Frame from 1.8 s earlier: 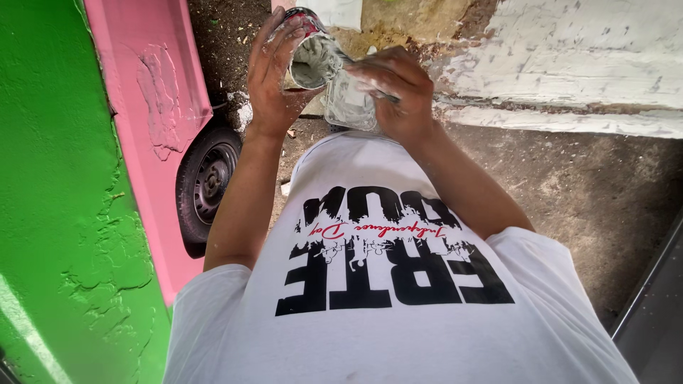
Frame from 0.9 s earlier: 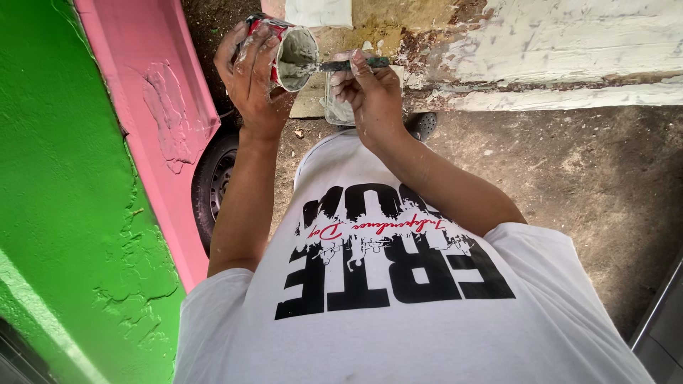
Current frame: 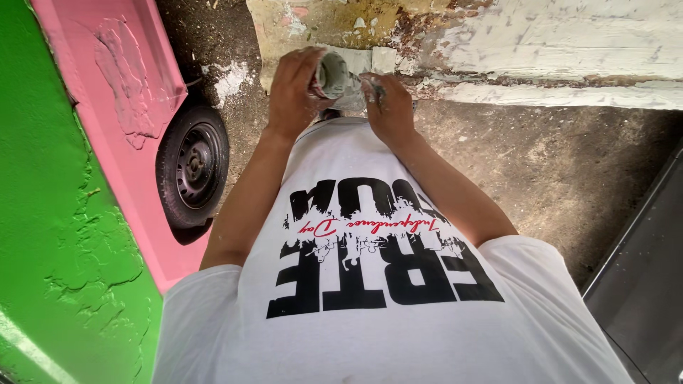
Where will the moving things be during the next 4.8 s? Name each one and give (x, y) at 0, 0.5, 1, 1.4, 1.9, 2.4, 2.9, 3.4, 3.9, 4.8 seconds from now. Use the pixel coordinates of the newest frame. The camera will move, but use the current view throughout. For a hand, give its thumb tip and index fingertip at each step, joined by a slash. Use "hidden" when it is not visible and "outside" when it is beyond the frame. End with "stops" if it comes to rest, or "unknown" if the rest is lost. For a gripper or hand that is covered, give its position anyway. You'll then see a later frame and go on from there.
red putty can: (328, 74) (316, 70) (300, 80) (301, 79) (303, 76) (305, 73) (296, 65) (304, 73) (317, 77) (329, 76)
dark-handled knife: (363, 82) (372, 86) (340, 113) (334, 117) (334, 108) (343, 100) (337, 83) (388, 82) (379, 96) (381, 91)
left hand: (340, 97)/(324, 51) (325, 92)/(310, 44) (317, 107)/(297, 51) (318, 102)/(298, 48) (316, 103)/(304, 47) (313, 99)/(298, 45) (311, 80)/(289, 50) (323, 90)/(302, 53) (327, 101)/(314, 52) (320, 94)/(333, 46)
right hand: (368, 85)/(365, 76) (381, 96)/(373, 86) (356, 109)/(336, 107) (351, 109)/(328, 111) (368, 104)/(341, 110) (360, 103)/(338, 87) (363, 81)/(347, 83) (398, 86)/(390, 81) (385, 106)/(381, 97) (374, 93)/(359, 88)

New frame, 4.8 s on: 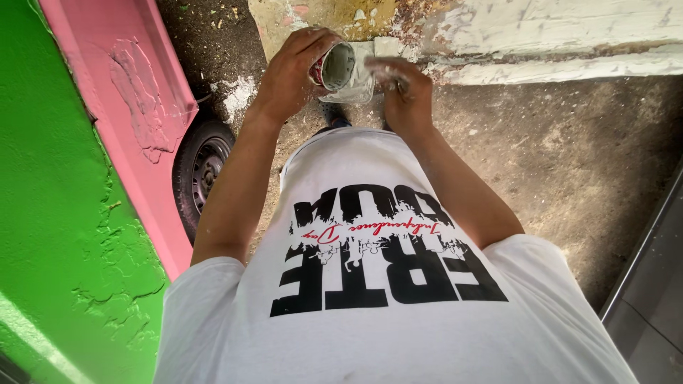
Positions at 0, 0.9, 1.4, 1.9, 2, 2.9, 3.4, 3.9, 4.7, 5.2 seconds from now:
red putty can: (333, 66) (312, 55) (307, 49) (299, 43) (292, 44) (345, 71) (300, 63) (289, 59) stops
dark-handled knife: (386, 75) (366, 72) (355, 76) (352, 63) (367, 60) (377, 76) (371, 71) (320, 64) stops
square plastic mixing tray: (355, 79) (355, 79) (355, 79) (355, 79) (355, 79) (355, 79) (355, 79) (355, 79) (355, 79) (336, 67)
flat putty scraper: (387, 47) (387, 47) (387, 47) (387, 47) (387, 47) (387, 47) (387, 47) (387, 47) (387, 47) (399, 13)
left hand: (326, 86)/(335, 36) (327, 83)/(307, 25) (323, 69)/(302, 29) (314, 60)/(294, 22) (311, 61)/(281, 20) (347, 97)/(338, 49) (321, 85)/(290, 40) (313, 73)/(275, 38) (301, 92)/(305, 98) (329, 94)/(336, 100)
right hand: (380, 78)/(364, 73) (364, 68)/(353, 62) (368, 75)/(356, 73) (380, 65)/(369, 62) (395, 62)/(385, 61) (378, 75)/(378, 67) (384, 79)/(380, 70) (338, 76)/(339, 49) (395, 58)/(405, 60) unknown

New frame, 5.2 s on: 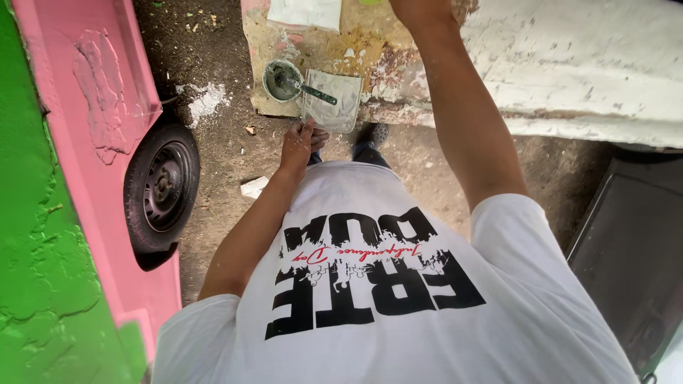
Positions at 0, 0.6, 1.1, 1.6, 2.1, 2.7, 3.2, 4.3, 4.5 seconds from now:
square plastic mixing tray: (331, 101) (380, 131) (434, 134) (432, 120) (377, 99) (382, 103) (399, 103) (606, 187) (617, 188)
flat putty scraper: (387, 63) (411, 21) (411, 122) (434, 117) (382, 113) (404, 106) (390, 129) (537, 169) (540, 184)
left hand: (311, 120)/(316, 125) (338, 132)/(340, 132) (358, 128)/(352, 111) (362, 112)/(359, 97) (333, 101)/(333, 75) (340, 65)/(338, 50) (362, 67)/(356, 53) (513, 138)/(503, 128) (522, 138)/(513, 133)

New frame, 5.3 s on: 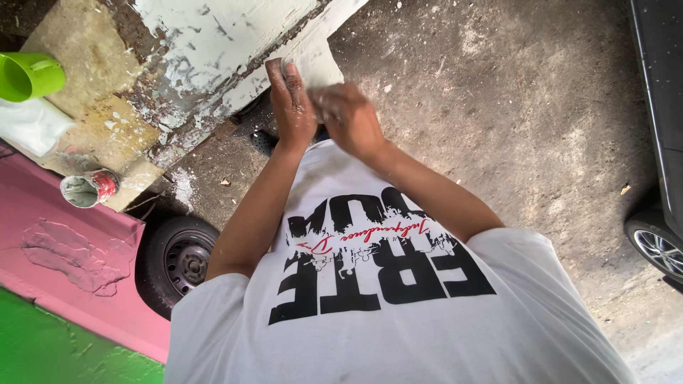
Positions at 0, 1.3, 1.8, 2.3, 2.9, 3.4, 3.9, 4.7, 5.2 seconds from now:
square plastic mixing tray: (314, 70) (329, 31) (315, 4) outside (182, 51) (142, 86) (123, 118) (126, 126) (130, 129)
flat putty scraper: (321, 100) (347, 51) (313, 55) (346, 25) (340, 31) (243, 93) (241, 116) (241, 123) (210, 145)
left hand: (289, 67)/(291, 63) (310, 24)/(308, 14) outside outside (180, 96)/(151, 79) (118, 118)/(75, 106) (103, 142)/(57, 131) (100, 148)/(61, 135) (97, 152)/(62, 137)
right hand: (329, 97)/(325, 97) (349, 52)/(348, 41) (328, 63)/(320, 53) (359, 33)/(352, 29) (357, 24)/(350, 24) (261, 106)/(246, 92) (251, 138)/(235, 126) (244, 129)/(235, 122) (220, 143)/(213, 139)

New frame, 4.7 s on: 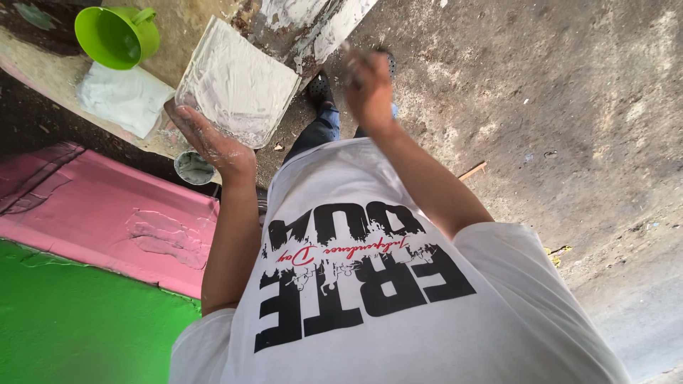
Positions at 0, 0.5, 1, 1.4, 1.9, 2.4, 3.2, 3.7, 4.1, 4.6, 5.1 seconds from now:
square plastic mixing tray: (237, 84) (238, 88) (241, 86) (241, 83) (253, 79) (280, 53) (281, 97) (269, 96) (294, 70) (339, 11) outside
flat putty scraper: (350, 59) (312, 94) (315, 81) (317, 71) outside outside outside outside outside outside outside
left hand: (214, 116)/(181, 104) (211, 121)/(179, 108) (210, 121)/(180, 106) (225, 119)/(187, 110) (233, 122)/(202, 114) (252, 96)/(229, 97) (268, 139)/(245, 135) (241, 132)/(240, 112) (253, 93)/(262, 78) (295, 13)/outside outside
right hand: (352, 66)/(344, 58) (322, 91)/(316, 86) (387, 6)/outside (331, 68)/(328, 70) outside outside outside outside/(354, 2) outside outside outside

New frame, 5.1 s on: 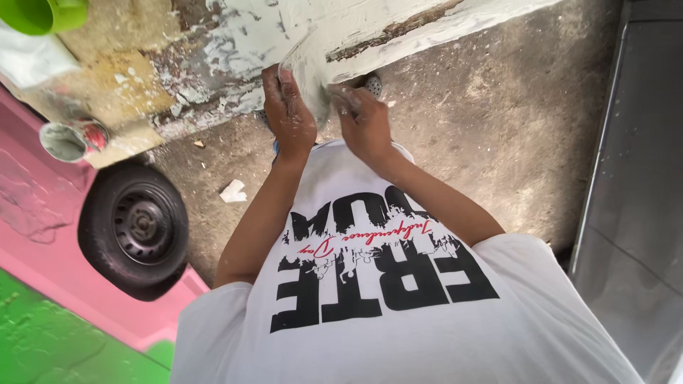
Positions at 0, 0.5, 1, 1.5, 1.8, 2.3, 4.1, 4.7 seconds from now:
square plastic mixing tray: (308, 73) (193, 105) (136, 121) (137, 120) (132, 118) (146, 110) (275, 165) (260, 155)
flat putty scraper: (337, 98) (359, 23) (241, 63) (299, 32) (250, 45) hidden hidden (288, 39)
left hand: (283, 74)/(289, 67) (155, 118)/(167, 104) (86, 139)/(104, 119) (89, 135)/(109, 120) (83, 135)/(104, 118) (100, 130)/(120, 116) (265, 193)/(254, 179) (247, 180)/(237, 170)
right hand: (345, 100)/(333, 86) (364, 34)/(363, 31) (252, 68)/(245, 66) (290, 33)/(282, 32) (270, 57)/(262, 59) (298, 38)/(274, 33) (292, 12)/(285, 25) (316, 28)/(299, 49)

